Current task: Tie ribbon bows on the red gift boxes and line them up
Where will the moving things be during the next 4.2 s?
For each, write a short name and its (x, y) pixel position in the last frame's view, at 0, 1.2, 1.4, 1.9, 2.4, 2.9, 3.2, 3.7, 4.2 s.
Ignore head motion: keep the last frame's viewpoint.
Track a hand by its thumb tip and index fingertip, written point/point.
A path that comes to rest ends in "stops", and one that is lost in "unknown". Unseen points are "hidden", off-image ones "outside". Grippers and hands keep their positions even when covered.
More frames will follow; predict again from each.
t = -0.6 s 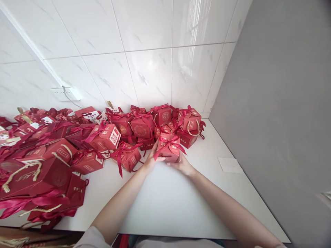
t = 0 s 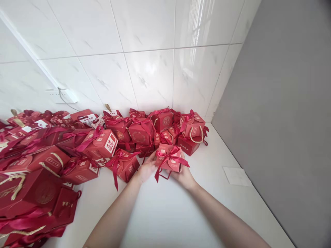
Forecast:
left hand: (156, 162)/(158, 153) (157, 163)/(161, 158) (157, 163)/(161, 156) (157, 163)/(161, 158) (158, 161)/(163, 155) (158, 162)/(163, 156) (158, 162)/(163, 156) (159, 163)/(164, 158) (161, 165)/(165, 154)
right hand: (167, 171)/(176, 148) (177, 166)/(170, 156) (177, 165)/(170, 155) (177, 166)/(171, 156) (178, 165)/(171, 155) (178, 165)/(171, 156) (178, 165)/(172, 157) (183, 161)/(172, 156) (186, 155)/(174, 151)

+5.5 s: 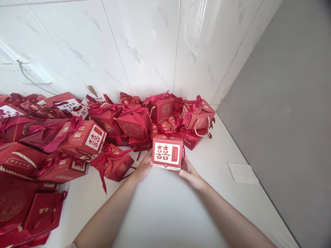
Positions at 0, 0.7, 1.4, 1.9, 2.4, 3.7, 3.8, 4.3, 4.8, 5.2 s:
red gift box with ribbon bow and red cord handles: (168, 152) (168, 153) (167, 153) (161, 163) (173, 158) (159, 151) (158, 151) (167, 158) (169, 163) (169, 163)
right hand: (179, 170)/(174, 148) (179, 171)/(174, 148) (180, 171)/(175, 147) (180, 168)/(170, 152) (187, 161)/(170, 163) (207, 146)/(193, 144) (203, 146)/(192, 146) (199, 146)/(190, 146) stops

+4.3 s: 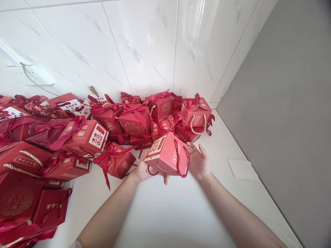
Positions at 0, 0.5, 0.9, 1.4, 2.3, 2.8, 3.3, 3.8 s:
red gift box with ribbon bow and red cord handles: (168, 155) (170, 160) (170, 160) (173, 159) (170, 155) (168, 152) (154, 143) (167, 153)
left hand: (148, 151)/(171, 164) (151, 152)/(171, 170) (152, 153)/(172, 172) (154, 160)/(173, 170) unknown
right hand: (199, 143)/(190, 144) (199, 144)/(190, 144) (199, 144)/(191, 144) (199, 144)/(190, 144) (191, 148)/(183, 145) (190, 149)/(179, 149) (184, 155)/(174, 157) (191, 152)/(180, 147)

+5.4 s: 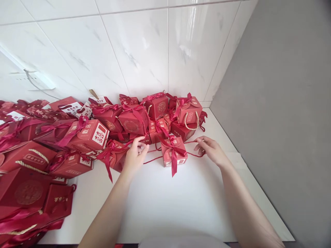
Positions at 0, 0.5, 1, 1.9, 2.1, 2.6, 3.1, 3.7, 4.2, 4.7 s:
red gift box with ribbon bow and red cord handles: (173, 152) (164, 156) (166, 156) (165, 159) (165, 160) (166, 159) (166, 160) (165, 161) (157, 164) (159, 188)
left hand: (148, 146)/(146, 140) (160, 155)/(158, 144) (157, 154)/(155, 157) (151, 161)/(144, 165) (152, 162)/(145, 165) (147, 157)/(148, 160) (148, 155)/(148, 162) (152, 160)/(149, 167) (151, 148)/(143, 145) (164, 186)/(151, 159)
right hand: (197, 139)/(196, 144) (180, 159)/(175, 153) (174, 168)/(171, 141) (172, 175)/(170, 144) (172, 175)/(170, 144) (172, 174)/(170, 144) (173, 174)/(170, 144) (173, 174)/(170, 144) (169, 174)/(167, 147) (175, 155)/(171, 148)

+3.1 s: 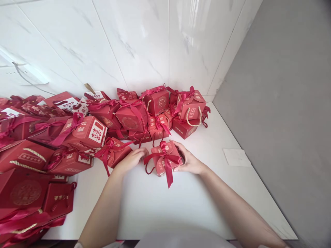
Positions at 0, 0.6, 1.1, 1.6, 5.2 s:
red gift box with ribbon bow and red cord handles: (166, 158) (166, 159) (157, 163) (159, 187) hidden
left hand: (148, 152)/(148, 160) (152, 159)/(149, 165) (150, 147)/(142, 143) (165, 186)/(151, 157) unknown
right hand: (173, 173)/(171, 141) (174, 172)/(171, 141) (170, 173)/(168, 145) (176, 153)/(171, 145) (171, 163)/(167, 159)

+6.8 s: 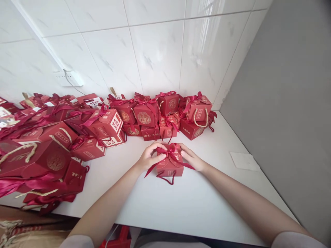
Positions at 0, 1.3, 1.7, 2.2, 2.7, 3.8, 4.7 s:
left hand: (166, 156)/(166, 151) (167, 155)/(161, 161) (169, 160)/(168, 159) (158, 143)/(154, 158) (163, 148)/(164, 146) (167, 155)/(165, 153) (161, 150)/(149, 156)
right hand: (181, 151)/(173, 148) (180, 158)/(175, 152) (178, 178)/(169, 162) (178, 166)/(174, 146) (179, 165)/(171, 149) (178, 166)/(174, 147) (178, 161)/(178, 143)

